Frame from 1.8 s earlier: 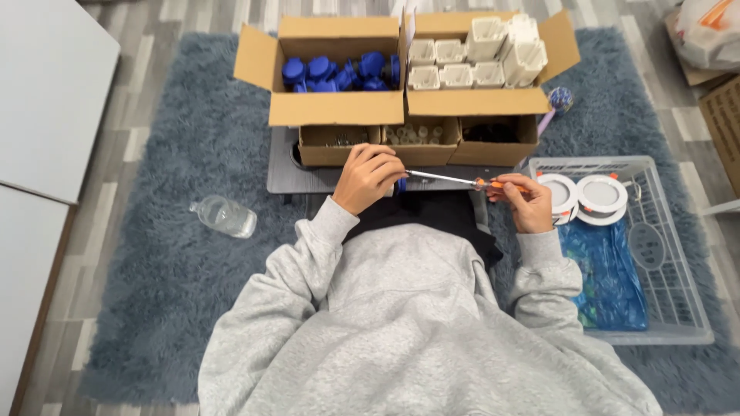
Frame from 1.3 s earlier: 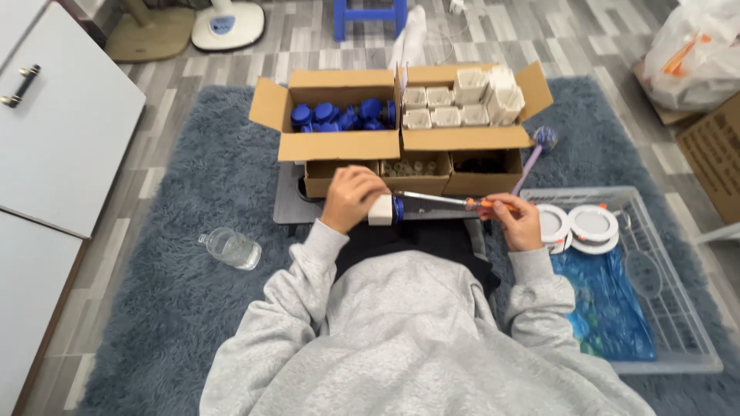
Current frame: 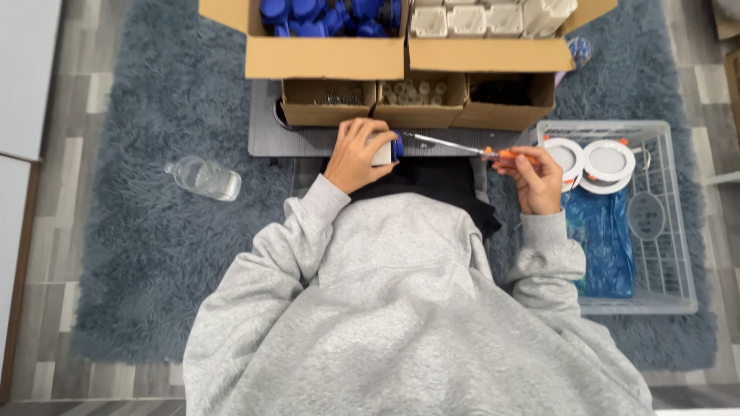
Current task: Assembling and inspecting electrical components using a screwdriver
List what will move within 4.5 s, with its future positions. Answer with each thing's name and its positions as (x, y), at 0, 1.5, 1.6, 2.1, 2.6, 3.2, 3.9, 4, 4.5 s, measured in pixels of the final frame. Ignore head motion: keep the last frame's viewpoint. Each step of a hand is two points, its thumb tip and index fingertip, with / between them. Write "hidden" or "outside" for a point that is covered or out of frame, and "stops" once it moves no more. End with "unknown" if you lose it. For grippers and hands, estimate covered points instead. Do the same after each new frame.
orange-handled screwdriver: (469, 149) (461, 158) (461, 157) (468, 165) (428, 177) (411, 187) (402, 187) stops
left hand: (392, 163)/(397, 136) (393, 153)/(393, 150) (392, 152)/(392, 150) (393, 149)/(394, 147) (353, 97)/(356, 93) (394, 171)/(398, 171) (339, 387)/(311, 398) (340, 376)/(308, 401) (356, 371)/(317, 389)
right hand: (522, 158)/(516, 149) (510, 157)/(504, 152) (511, 156)/(506, 151) (518, 162)/(510, 155) (465, 172)/(459, 167) (436, 195)/(435, 186) (430, 196)/(428, 188) stops

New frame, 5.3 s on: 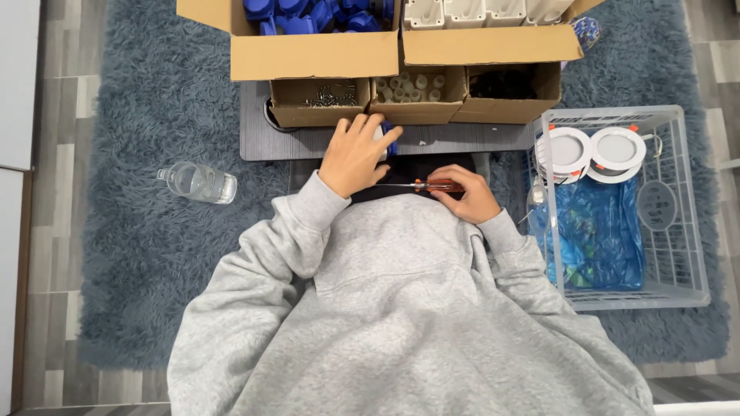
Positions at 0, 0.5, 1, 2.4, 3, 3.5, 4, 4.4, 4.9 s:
orange-handled screwdriver: (409, 185) (410, 186) (408, 187) (412, 196) (406, 194) (421, 198) stops
blue lidded socket with black back: (390, 138) (391, 147) (378, 139) (368, 170) (359, 165) (347, 160) (347, 173) stops
left hand: (383, 166)/(397, 128) (381, 168)/(399, 138) (380, 154)/(392, 133) (371, 175)/(366, 151) (339, 149)/(367, 141) (341, 149)/(352, 142) (353, 156)/(361, 160) (363, 162)/(364, 167) (365, 162)/(362, 168)
right hand: (433, 192)/(429, 181) (432, 194)/(430, 183) (432, 194)/(429, 183) (565, 66)/(568, 62) (434, 201)/(434, 188) (445, 213)/(445, 204) (452, 208)/(448, 193) (443, 207)/(443, 195) (444, 207)/(444, 197)

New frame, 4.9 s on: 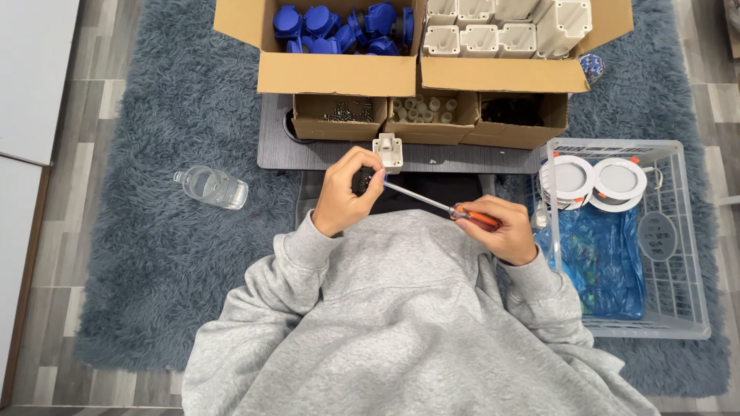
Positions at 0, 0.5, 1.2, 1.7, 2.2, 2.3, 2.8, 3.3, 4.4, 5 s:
orange-handled screwdriver: (442, 206) (431, 215) (426, 217) (424, 217) (420, 214) stops
blue lidded socket with black back: (365, 181) (364, 180) (358, 182) (352, 177) (354, 172) (354, 170) stops
left hand: (384, 170)/(381, 176) (383, 166)/(377, 179) (377, 164)/(375, 183) (372, 160)/(366, 175) (373, 156)/(367, 174) (375, 153)/(370, 170) (372, 150)/(365, 166) (376, 154)/(368, 173) (369, 148)/(363, 166) (370, 148)/(362, 168)
right hand: (458, 220)/(458, 209) (447, 230)/(443, 219) (445, 230)/(434, 223) (441, 234)/(439, 221) (435, 232)/(434, 218) (435, 229)/(428, 221) (432, 228)/(432, 213) (432, 229)/(426, 222) (430, 231)/(425, 219) (431, 231)/(430, 217)

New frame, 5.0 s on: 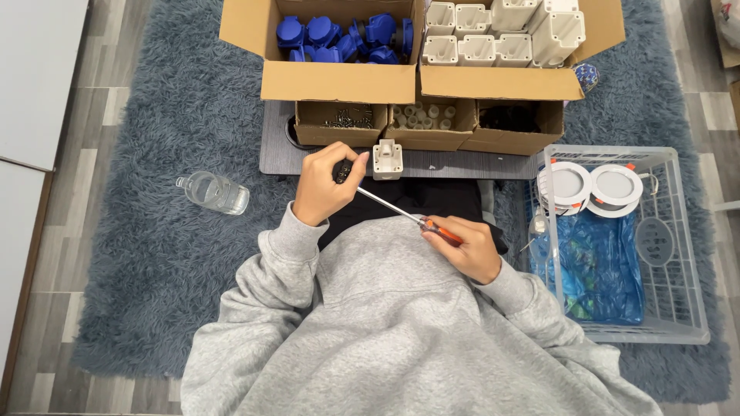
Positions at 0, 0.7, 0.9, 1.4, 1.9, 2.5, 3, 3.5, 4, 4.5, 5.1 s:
orange-handled screwdriver: (412, 217) (406, 215) (405, 218) (406, 217) (401, 214) (409, 203) (414, 202) (420, 200) stops
blue lidded socket with black back: (345, 172) (342, 172) (342, 172) (343, 173) (332, 164) (369, 175) (400, 202) (404, 208) (404, 202) (411, 201) (424, 99)
left hand: (365, 153)/(357, 173) (357, 151)/(355, 174) (356, 148)/(354, 173) (357, 149)/(354, 173) (353, 156)/(339, 154) (397, 194)/(381, 150) (386, 175)/(414, 191) (385, 178)/(408, 198) (404, 186)/(417, 182) (413, 184)/(422, 180) (449, 110)/(444, 77)
right hand: (427, 235)/(425, 221) (421, 232)/(419, 219) (426, 227)/(415, 232) (422, 230)/(413, 230) (426, 232)/(421, 220) (421, 202)/(417, 190) (388, 220)/(394, 177) (437, 205)/(408, 195) (395, 218)/(408, 180) (404, 219)/(419, 177) (443, 177)/(482, 133)

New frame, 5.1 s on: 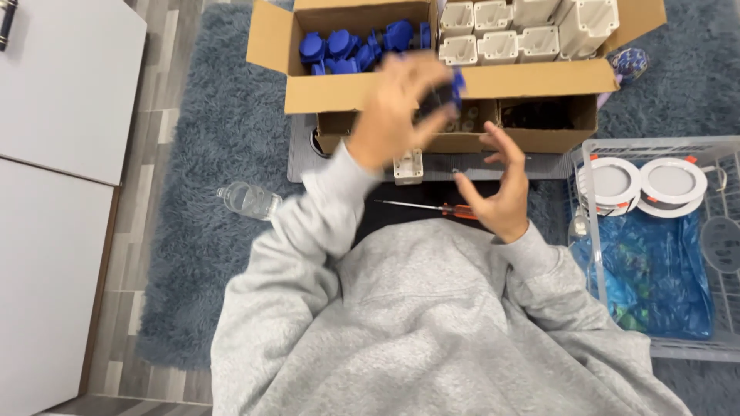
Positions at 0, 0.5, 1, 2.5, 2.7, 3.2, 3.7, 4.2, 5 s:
blue lidded socket with black back: (439, 95) (357, 5) stops
white square socket housing: (408, 166) (408, 166) (408, 166) (404, 172) (407, 169) (419, 145) (407, 146) (397, 139) (402, 144)
left hand: (460, 107)/(453, 74) (391, 35)/(376, 6) (394, 173)/(380, 148) (419, 190)/(404, 150) (420, 189)/(405, 149) (429, 174)/(405, 138) (423, 177)/(405, 139) (420, 164)/(397, 133) (427, 170)/(403, 128)
right hand: (458, 175)/(496, 129) (475, 161)/(491, 133) (451, 181)/(453, 161) (405, 164)/(400, 160) (406, 162)/(401, 159) (411, 149)/(407, 143) (407, 148)/(401, 143) (419, 133)/(418, 129) (411, 135)/(407, 132)

